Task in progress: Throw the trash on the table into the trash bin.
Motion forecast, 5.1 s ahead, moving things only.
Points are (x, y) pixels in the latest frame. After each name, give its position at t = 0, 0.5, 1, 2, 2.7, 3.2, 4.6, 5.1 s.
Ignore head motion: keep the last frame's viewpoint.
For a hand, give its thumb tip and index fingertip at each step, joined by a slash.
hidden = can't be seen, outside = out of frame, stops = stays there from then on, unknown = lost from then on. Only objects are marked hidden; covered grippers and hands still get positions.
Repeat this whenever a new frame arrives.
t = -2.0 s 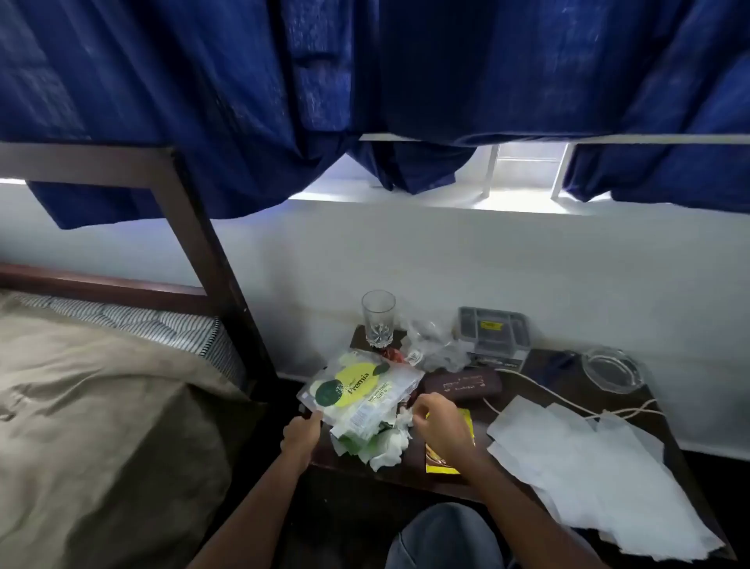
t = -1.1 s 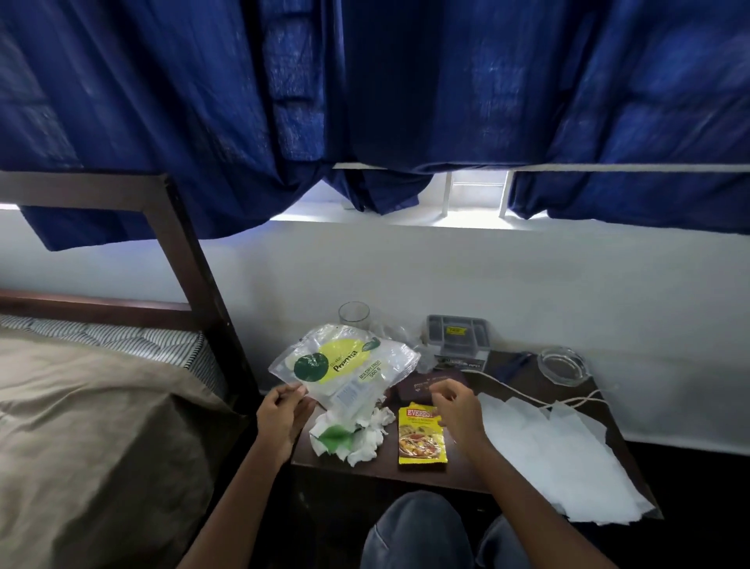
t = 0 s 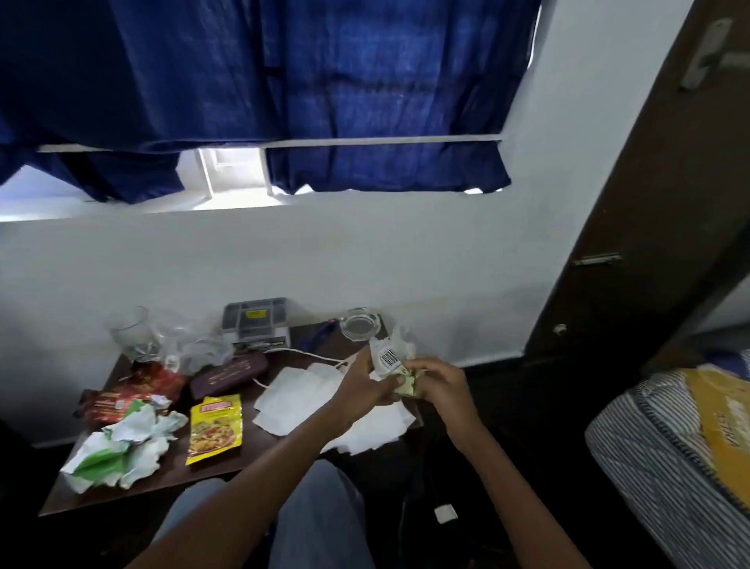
clear paneer packet with yellow-green label: (394, 364) (474, 437) (495, 464) (467, 503) stops
yellow spice packet: (214, 427) (214, 427) (214, 427) (214, 427) (214, 427) (212, 421) (508, 459) (487, 454)
left hand: (402, 380)/(395, 355) (488, 432)/(485, 422) (436, 435)/(446, 439) (370, 404)/(380, 408) (169, 453)/(178, 450) (201, 441)/(192, 433) (438, 416)/(448, 419) (443, 424)/(452, 428)
right hand: (416, 384)/(401, 365) (470, 439)/(470, 396) (501, 466)/(501, 459) (412, 400)/(406, 395) (238, 423)/(225, 424) (229, 462)/(218, 450) (526, 466)/(521, 480) (494, 495)/(499, 486)

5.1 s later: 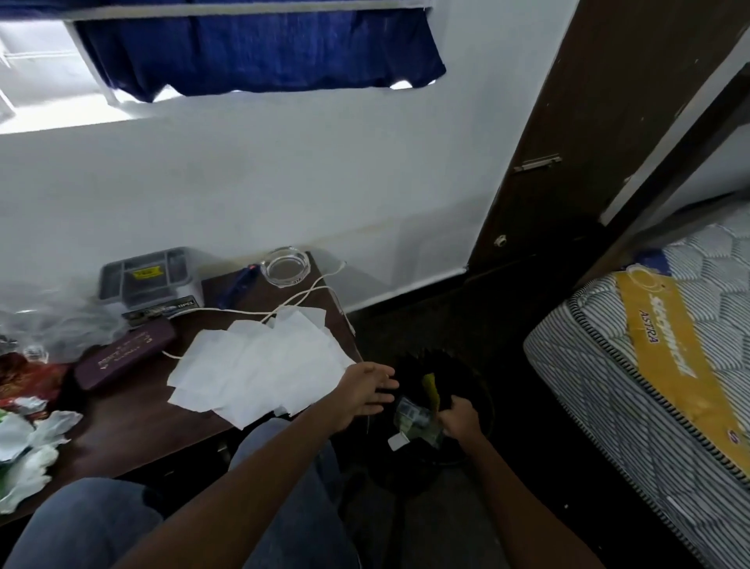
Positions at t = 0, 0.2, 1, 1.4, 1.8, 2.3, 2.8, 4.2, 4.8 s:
yellow spice packet: (431, 392) (420, 424) stops
green and white paper piece: outside outside outside outside outside outside (164, 374) hidden hidden
left hand: (384, 371)/(395, 373) (374, 370)/(384, 372) (109, 399)/(124, 383) outside outside outside (114, 392)/(108, 391) (135, 391)/(151, 379) outside
right hand: (442, 420)/(446, 411) (438, 418)/(434, 417) (245, 352)/(236, 350) (117, 408)/(98, 409) (92, 425)/(72, 430) (78, 432)/(57, 440) (162, 389)/(159, 361) (302, 353)/(300, 348) (169, 384)/(164, 378)

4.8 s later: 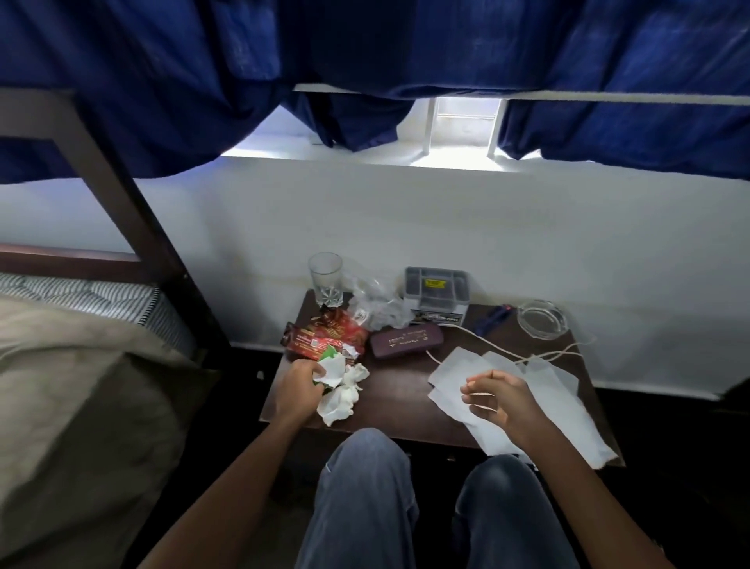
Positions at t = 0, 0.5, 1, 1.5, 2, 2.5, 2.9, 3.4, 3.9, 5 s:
crumpled green and white paper: (329, 367) (345, 351) (419, 352) (492, 374) (626, 427) (720, 546) hidden hidden hidden hidden
larger crumpled white tissue: (336, 405) (336, 405) (336, 405) (336, 405) (336, 405) (336, 405) (336, 405) (342, 401) (320, 400) (366, 386)
small crumpled white tissue: (355, 375) (355, 375) (355, 375) (355, 375) (355, 375) (355, 375) (355, 375) (355, 375) (355, 375) (373, 386)
left hand: (317, 386)/(322, 375) (327, 359)/(325, 354) (403, 359)/(402, 359) (459, 382)/(461, 379) (636, 443)/(613, 424) (630, 449)/(646, 460) (519, 400)/(540, 406) (334, 411)/(323, 385) (320, 408)/(318, 415) (370, 384)/(370, 380)
right hand: (469, 388)/(467, 382) (427, 381)/(419, 374) (438, 371)/(438, 349) (529, 378)/(517, 359) (634, 425)/(626, 404) (719, 516)/(749, 512) (666, 453)/(657, 444) (505, 385)/(497, 381) (411, 385)/(402, 382) (373, 382)/(366, 376)

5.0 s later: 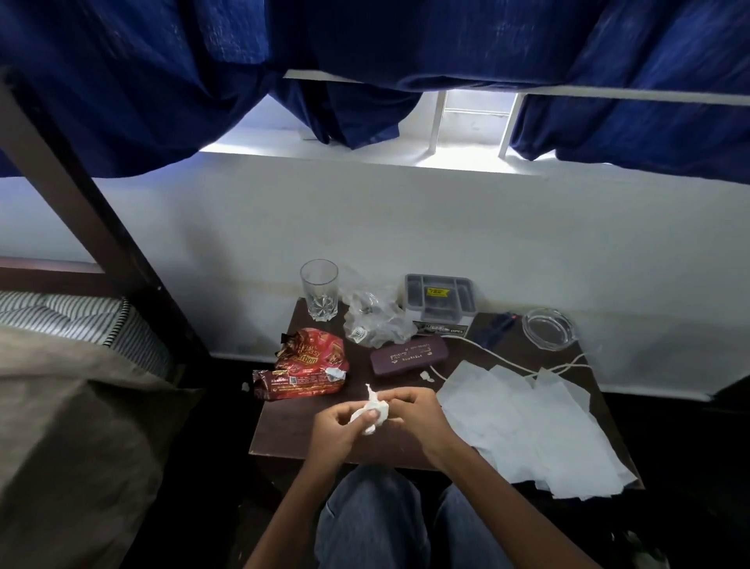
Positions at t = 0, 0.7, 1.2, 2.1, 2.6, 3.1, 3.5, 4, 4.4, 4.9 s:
larger crumpled white tissue: (371, 414) (356, 416) (443, 418) hidden hidden hidden hidden hidden hidden hidden
small crumpled white tissue: (377, 409) (361, 412) (447, 414) hidden hidden hidden hidden hidden hidden hidden
red foil snack wrapper: (304, 366) (304, 366) (304, 366) (304, 366) (304, 366) (311, 362) (320, 377) (372, 417) (386, 428) (445, 444)
left hand: (377, 413)/(376, 408) (362, 416)/(361, 409) (450, 416)/(445, 416) (678, 519)/(681, 519) (410, 392)/(420, 382) (320, 380)/(319, 352) (315, 390)/(327, 376) (365, 403)/(376, 390) (378, 425)/(394, 418) (440, 449)/(466, 448)
right hand: (380, 410)/(371, 402) (408, 424)/(411, 421) (457, 431)/(462, 425) outside/(731, 567) (561, 444)/(557, 437) (371, 417)/(365, 417) (393, 429)/(385, 429) (387, 459)/(402, 372) (410, 486)/(406, 408) (452, 454)/(463, 441)

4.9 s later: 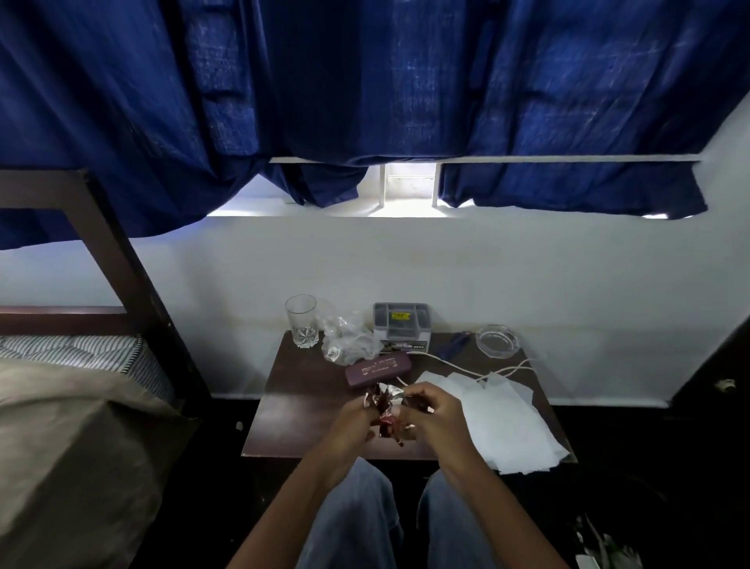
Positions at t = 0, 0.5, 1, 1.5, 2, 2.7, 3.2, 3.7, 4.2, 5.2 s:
red foil snack wrapper: (393, 413) (549, 423) (653, 456) (667, 506) (612, 547) hidden hidden hidden hidden (661, 568)
crumpled clear plastic bag: (348, 338) (348, 338) (348, 338) (348, 338) (348, 338) (348, 338) (348, 338) (340, 307) (389, 293) (506, 392)
left hand: (385, 411)/(402, 406) (547, 423)/(554, 423) (644, 448)/(654, 455) (614, 461)/(615, 450) (568, 439)/(580, 442) (410, 390)/(427, 387) (318, 391)/(333, 381) (300, 379)/(306, 367) (342, 282)/(352, 271) (541, 391)/(557, 386)
right hand: (392, 411)/(398, 398) (551, 430)/(557, 417) (667, 462)/(668, 444) (695, 514)/(685, 508) (638, 549)/(629, 545) (461, 383)/(451, 380) (339, 332)/(354, 315) (358, 311)/(361, 305) (408, 321)/(413, 316) (529, 429)/(518, 363)

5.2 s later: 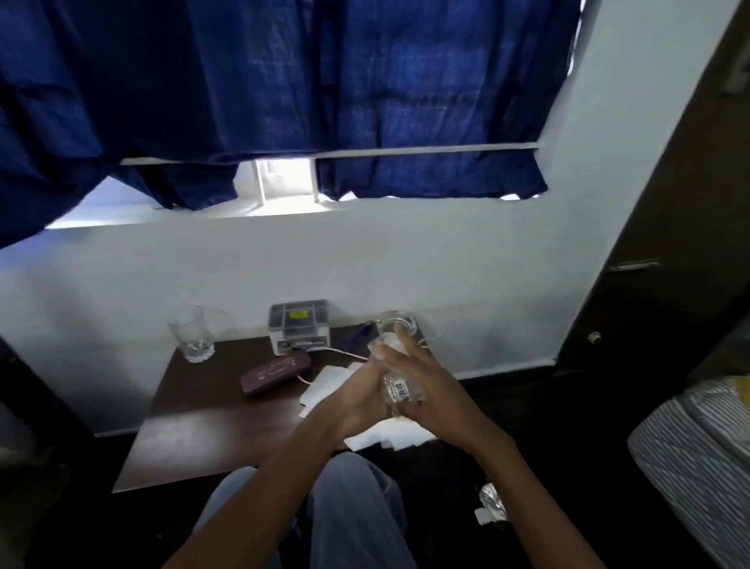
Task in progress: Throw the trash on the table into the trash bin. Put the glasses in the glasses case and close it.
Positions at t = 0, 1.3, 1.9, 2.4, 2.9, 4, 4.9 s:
crumpled clear plastic bag: (396, 373) (498, 504) (526, 497) (526, 497) (526, 497) hidden hidden
maroon glasses case: (275, 372) (275, 372) (275, 372) (275, 372) (275, 375) (261, 366) (255, 348)
left hand: (401, 364)/(418, 357) (435, 398)/(448, 397) (300, 413)/(317, 408) (265, 422)/(280, 412) (265, 396)/(259, 363) (266, 348)/(245, 344) (243, 340)/(237, 341)
right hand: (392, 401)/(374, 341) (517, 479)/(511, 474) (411, 393)/(401, 387) (308, 398)/(297, 399) (294, 376)/(287, 352) (268, 359)/(265, 358) (274, 336)/(270, 339)

